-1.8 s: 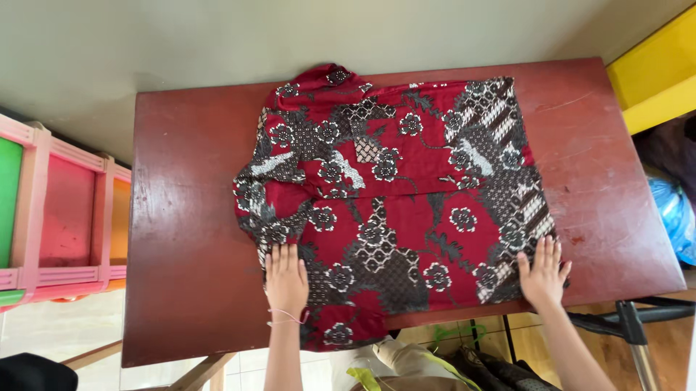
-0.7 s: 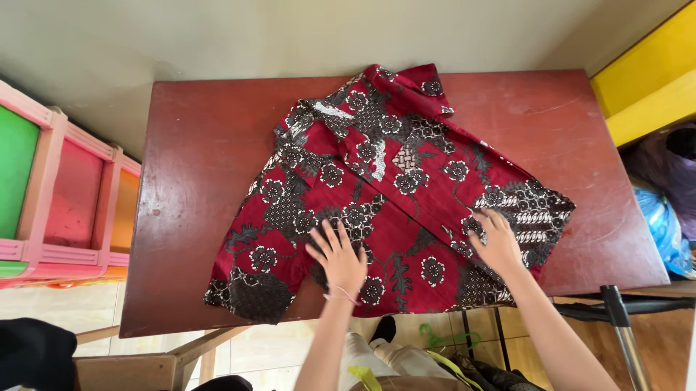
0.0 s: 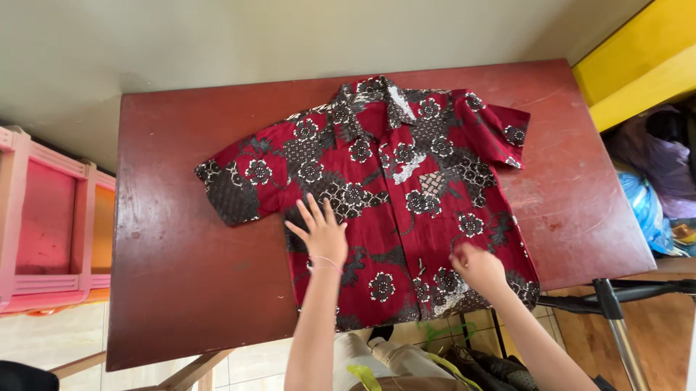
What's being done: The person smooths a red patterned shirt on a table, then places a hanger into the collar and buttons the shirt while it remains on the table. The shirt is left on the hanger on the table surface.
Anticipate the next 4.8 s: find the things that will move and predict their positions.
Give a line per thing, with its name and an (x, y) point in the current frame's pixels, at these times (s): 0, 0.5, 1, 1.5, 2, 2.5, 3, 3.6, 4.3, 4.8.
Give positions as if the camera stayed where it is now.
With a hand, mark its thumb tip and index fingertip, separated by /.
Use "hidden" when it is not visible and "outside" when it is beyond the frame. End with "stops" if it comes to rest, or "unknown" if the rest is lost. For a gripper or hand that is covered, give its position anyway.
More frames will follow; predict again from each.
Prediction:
red patterned shirt: (389, 201) (390, 204) (395, 223) stops
left hand: (346, 225)/(328, 199) (359, 246)/(343, 222) (332, 248)/(318, 225) (359, 258)/(344, 234) (386, 233)/(382, 205) (357, 193)/(347, 172) (348, 196)/(331, 176) (345, 209)/(328, 189) outside outside
right hand: (450, 261)/(459, 255) (447, 259)/(459, 235) (461, 246)/(481, 219) (457, 238)/(474, 211) (392, 228)/(400, 203) (396, 200)/(414, 171) (421, 220)/(438, 190) (469, 248)/(490, 227) outside outside

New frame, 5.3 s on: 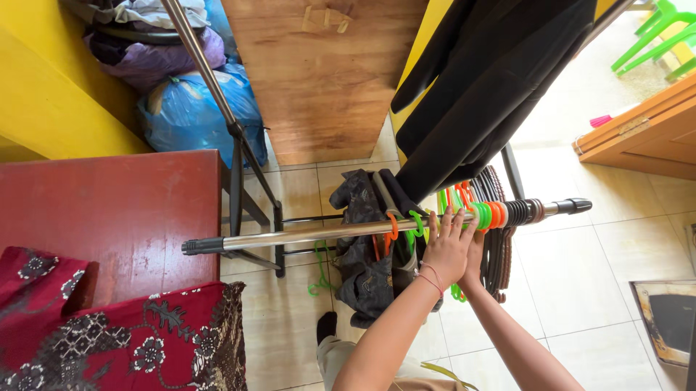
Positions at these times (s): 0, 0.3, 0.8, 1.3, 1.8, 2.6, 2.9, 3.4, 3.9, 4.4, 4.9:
red patterned shirt: (109, 345) (109, 345) (109, 345) (109, 345) (109, 345) (109, 345) (109, 345) (109, 345) outside outside outside
pale lime plastic hanger: (457, 250) (457, 245) (466, 237) (514, 244) (363, 256) (22, 346) outside outside outside outside outside
left hand: (463, 247)/(474, 218) (456, 243)/(471, 213) (456, 239)/(461, 203) (488, 241)/(481, 228) (351, 248)/(344, 245) outside outside outside outside outside unknown
right hand: (449, 238)/(466, 220) (456, 234)/(468, 212) (471, 237)/(478, 222) (518, 231)/(520, 223) (377, 228)/(376, 226) (42, 300)/(40, 290) outside outside outside outside outside

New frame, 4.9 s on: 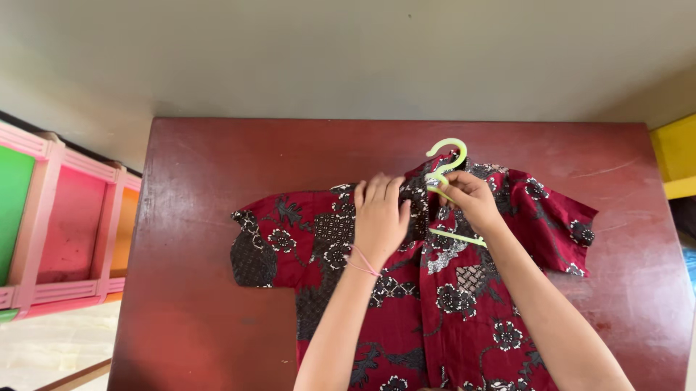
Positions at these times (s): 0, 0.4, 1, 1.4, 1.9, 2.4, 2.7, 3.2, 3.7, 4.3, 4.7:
pale lime plastic hanger: (433, 200) (426, 206) (418, 194) (416, 179) (408, 171) stops
left hand: (405, 203)/(400, 182) (397, 206)/(393, 194) (390, 198)/(384, 185) (391, 177)/(384, 166) (387, 175)/(378, 157) (411, 204)/(409, 203) (421, 195)/(412, 194) (424, 196)/(421, 196) (428, 195)/(423, 190) (425, 195)/(422, 193) (426, 195)/(423, 196)
right hand: (442, 186)/(437, 184) (490, 188)/(487, 186) (513, 193)/(511, 186) (508, 183)/(514, 176) (449, 196)/(455, 184) (436, 206)/(441, 206) (441, 202)/(441, 197) (430, 205)/(432, 198) (434, 203)/(433, 197) (439, 203)/(433, 199) (431, 203)/(430, 200)

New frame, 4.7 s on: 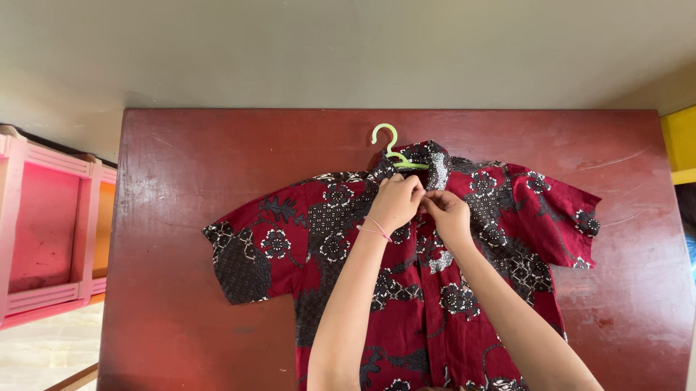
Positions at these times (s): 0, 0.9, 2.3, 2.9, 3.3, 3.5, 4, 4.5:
left hand: (420, 192)/(417, 193) (418, 190)/(418, 180) (421, 179)/(420, 174) (412, 224)/(411, 217) (410, 223)/(410, 215) (414, 217)/(411, 212) (418, 214)/(419, 211) (421, 221)/(424, 210)
right hand: (426, 200)/(424, 196) (428, 201)/(427, 197) (430, 199)/(432, 190) (421, 218)/(429, 212) (434, 212)/(433, 209) (436, 213)/(433, 207) (439, 219)/(433, 212) (430, 220)/(429, 203)

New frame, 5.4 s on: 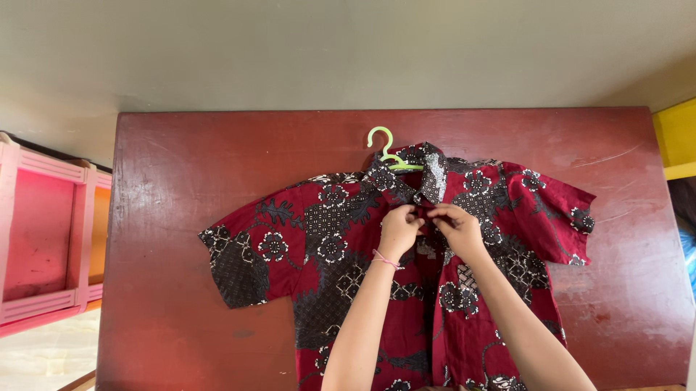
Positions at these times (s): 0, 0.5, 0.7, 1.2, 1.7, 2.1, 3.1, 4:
left hand: (422, 220)/(419, 210) (410, 214)/(411, 206) (408, 220)/(405, 217) (414, 218)/(412, 219) (416, 216)/(413, 220) (416, 216)/(412, 220) (415, 181)/(413, 185) (429, 258)/(416, 249)
right hand: (435, 223)/(431, 213) (427, 224)/(431, 216) (428, 224)/(431, 218) (425, 224)/(426, 218) (430, 223)/(425, 221) (425, 224)/(423, 221) (421, 237)/(427, 217) (440, 243)/(439, 237)

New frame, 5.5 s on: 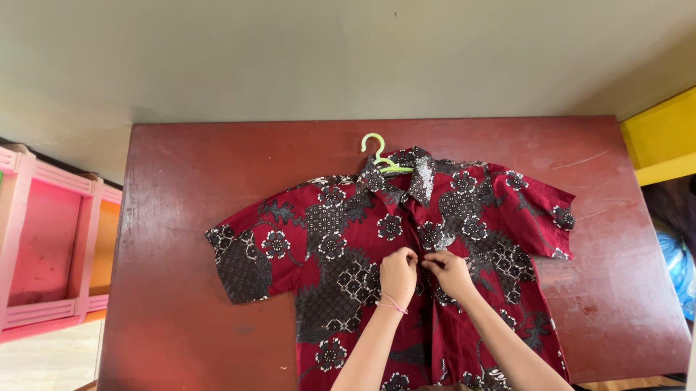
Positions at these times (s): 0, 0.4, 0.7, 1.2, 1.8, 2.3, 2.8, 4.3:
left hand: (414, 258)/(413, 258) (412, 254)/(412, 254) (415, 252)/(411, 252) (410, 255)/(405, 257) (409, 259)/(404, 258) (408, 256)/(404, 254) (424, 283)/(413, 266) (431, 305)/(427, 312)
right hand: (426, 265)/(426, 257) (424, 261)/(424, 255) (425, 261)/(421, 253) (418, 262)/(418, 256) (419, 258)/(416, 257) (424, 280)/(416, 253) (437, 305)/(432, 295) (434, 310)/(435, 301)

